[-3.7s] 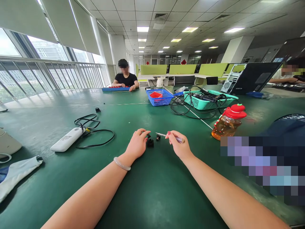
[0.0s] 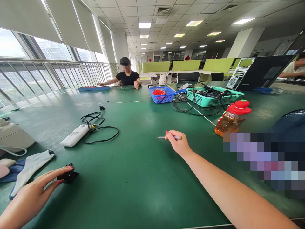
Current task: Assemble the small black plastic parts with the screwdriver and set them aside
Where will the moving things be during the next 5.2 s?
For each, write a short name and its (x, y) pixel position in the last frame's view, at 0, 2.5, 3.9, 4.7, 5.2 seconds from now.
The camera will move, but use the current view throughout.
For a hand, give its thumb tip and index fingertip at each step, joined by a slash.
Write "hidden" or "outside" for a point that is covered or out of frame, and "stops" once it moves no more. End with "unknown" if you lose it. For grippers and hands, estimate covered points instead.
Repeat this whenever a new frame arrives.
small screwdriver: (171, 137) (170, 138) (165, 145) stops
black plastic housing: (69, 176) (71, 176) (152, 137) stops
left hand: (62, 177)/(71, 168) (69, 175)/(79, 168) (153, 140)/(155, 134) stops
right hand: (166, 132)/(166, 141) (165, 132)/(166, 142) (158, 143)/(161, 149) stops

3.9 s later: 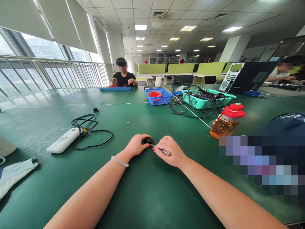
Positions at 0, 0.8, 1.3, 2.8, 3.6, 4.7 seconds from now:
small screwdriver: (162, 150) (160, 153) (160, 152) (165, 141) (164, 145) (162, 146)
right hand: (154, 148)/(157, 155) (154, 150)/(156, 154) (154, 149)/(157, 154) (159, 136)/(161, 144) (159, 142)/(160, 150) (157, 145)/(156, 150)

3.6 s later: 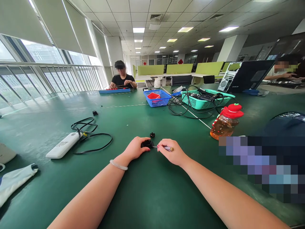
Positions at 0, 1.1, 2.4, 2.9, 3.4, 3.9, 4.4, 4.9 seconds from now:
small screwdriver: (163, 148) (162, 149) (162, 140) (167, 137) (170, 136) (167, 139) (165, 140) (164, 140)
black plastic housing: (147, 144) (147, 145) (147, 143) (147, 141) (150, 147) (137, 170) (57, 183) (57, 183)
small black plastic insert: (152, 135) (152, 135) (152, 135) (152, 135) (154, 148) hidden hidden hidden
left hand: (149, 149)/(150, 139) (150, 149)/(151, 140) (138, 139)/(142, 137) (150, 141)/(149, 134) (156, 152)/(155, 146) (139, 173)/(143, 168) (55, 172)/(59, 166) unknown
right hand: (158, 145)/(159, 153) (156, 148)/(156, 153) (159, 141)/(156, 139) (165, 134)/(162, 138) (171, 130)/(166, 137) (165, 134)/(161, 140) (162, 136)/(159, 142) (162, 136)/(159, 142)

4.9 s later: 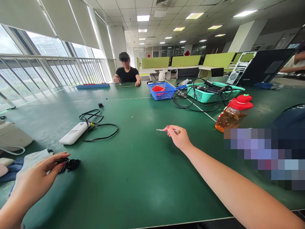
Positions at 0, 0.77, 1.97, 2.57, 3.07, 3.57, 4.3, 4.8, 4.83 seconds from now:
black plastic housing: (71, 164) (71, 165) (77, 165) (72, 167) (76, 165) (77, 164) (100, 157) (115, 152) (123, 151)

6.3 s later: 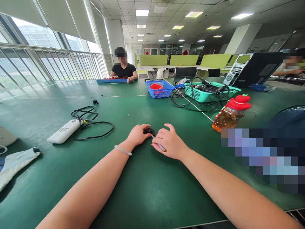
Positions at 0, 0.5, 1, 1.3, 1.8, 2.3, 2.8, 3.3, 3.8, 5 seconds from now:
small screwdriver: (159, 144) (162, 137) (169, 131) (167, 132) (167, 134) (165, 136) (167, 130) (172, 126) (173, 128) (175, 126)
black plastic housing: (148, 131) (149, 130) (150, 133) (150, 134) (150, 134) (150, 133) (151, 132) (151, 134) (151, 134) (84, 164)
left hand: (151, 134)/(151, 127) (152, 135)/(152, 127) (153, 138)/(154, 129) (153, 138)/(154, 129) (153, 140)/(154, 129) (153, 140)/(154, 128) (155, 137)/(156, 127) (147, 129)/(148, 129) (146, 129)/(150, 130) (91, 163)/(94, 160)
right hand: (154, 144)/(155, 146) (157, 136)/(158, 140) (164, 125)/(164, 133) (162, 127)/(163, 134) (161, 131)/(162, 140) (159, 133)/(159, 139) (165, 126)/(162, 132) (174, 118)/(169, 126) (174, 119)/(168, 128) (178, 116)/(170, 127)

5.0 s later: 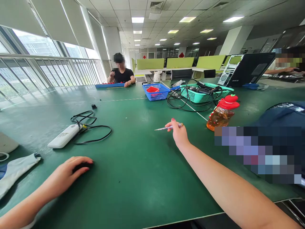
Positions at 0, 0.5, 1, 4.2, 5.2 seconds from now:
small screwdriver: (169, 127) (170, 127) (170, 128) (167, 129) (166, 135)
black plastic housing: (83, 167) (54, 170) hidden (56, 173) (147, 136)
right hand: (172, 117)/(165, 128) (171, 119)/(166, 128) (170, 119)/(166, 128) (167, 122)/(163, 130) (162, 128)/(161, 139)

